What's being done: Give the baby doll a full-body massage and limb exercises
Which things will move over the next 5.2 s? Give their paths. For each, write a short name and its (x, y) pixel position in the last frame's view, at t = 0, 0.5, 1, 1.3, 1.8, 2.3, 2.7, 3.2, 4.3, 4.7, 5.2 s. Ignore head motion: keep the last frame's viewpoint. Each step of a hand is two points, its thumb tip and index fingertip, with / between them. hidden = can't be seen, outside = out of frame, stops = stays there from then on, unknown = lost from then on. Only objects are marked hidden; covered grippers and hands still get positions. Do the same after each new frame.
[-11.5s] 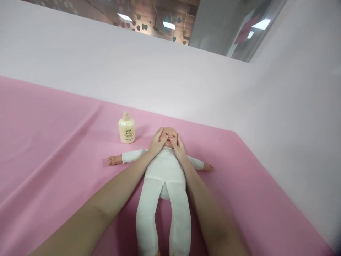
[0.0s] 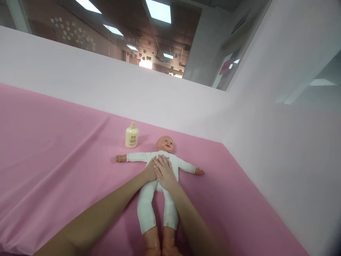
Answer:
right hand: (155, 165)/(153, 158) (164, 161)/(168, 154) (159, 163)/(161, 154) (163, 159)/(170, 153) (155, 165)/(158, 157) (163, 159)/(170, 153) (161, 167)/(163, 157) (173, 162)/(174, 156) (155, 182)/(149, 175) (147, 220)/(138, 203) (162, 168)/(159, 161)

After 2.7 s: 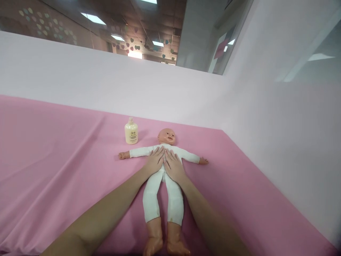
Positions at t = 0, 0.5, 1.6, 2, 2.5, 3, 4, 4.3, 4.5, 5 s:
left hand: (162, 156)/(164, 148) (156, 151)/(157, 146) (157, 152)/(160, 147) (158, 152)/(161, 146) (158, 152)/(161, 147) (156, 151)/(158, 147) (132, 142)/(124, 138) (139, 141)/(126, 137) (147, 143)/(135, 136) (153, 149)/(153, 138)
right hand: (165, 160)/(166, 150) (176, 153)/(176, 148) (161, 174)/(154, 169) (158, 210)/(148, 196) (166, 161)/(163, 154) (183, 155)/(183, 150) (202, 151)/(207, 148) (197, 150)/(200, 146) unknown

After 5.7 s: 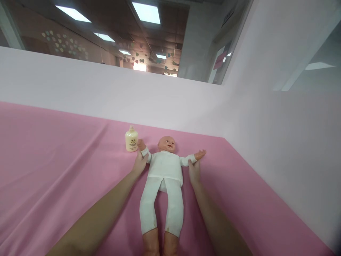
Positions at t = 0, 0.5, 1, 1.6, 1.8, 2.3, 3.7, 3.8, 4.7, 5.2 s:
left hand: (147, 153)/(145, 147) (146, 151)/(141, 144) (151, 159)/(157, 150) (149, 154)/(147, 147) unknown
right hand: (190, 158)/(200, 151) (193, 158)/(205, 153) (182, 163)/(178, 154) (188, 159)/(192, 152) (193, 159)/(194, 155) (186, 159)/(189, 150) unknown

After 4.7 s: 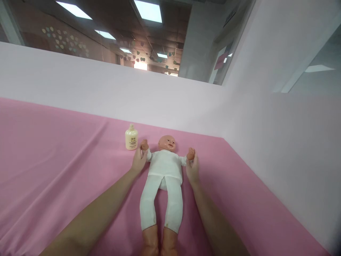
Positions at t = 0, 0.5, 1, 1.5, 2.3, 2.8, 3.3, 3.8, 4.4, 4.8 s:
left hand: (147, 150)/(145, 143) (133, 147)/(131, 145) (156, 158)/(161, 153) (155, 156)/(156, 148) (132, 146)/(132, 144) (156, 158)/(159, 152) (143, 148)/(141, 143) (138, 146)/(136, 145) (158, 159)/(161, 152) (152, 151)/(154, 146)
right hand: (187, 158)/(193, 148) (198, 159)/(207, 156) (180, 162)/(175, 154) (180, 162)/(178, 152) (200, 160)/(208, 157) (179, 163)/(173, 154) (194, 158)/(201, 150) (195, 158)/(203, 150) (178, 163)/(176, 153) (183, 159)/(187, 149)

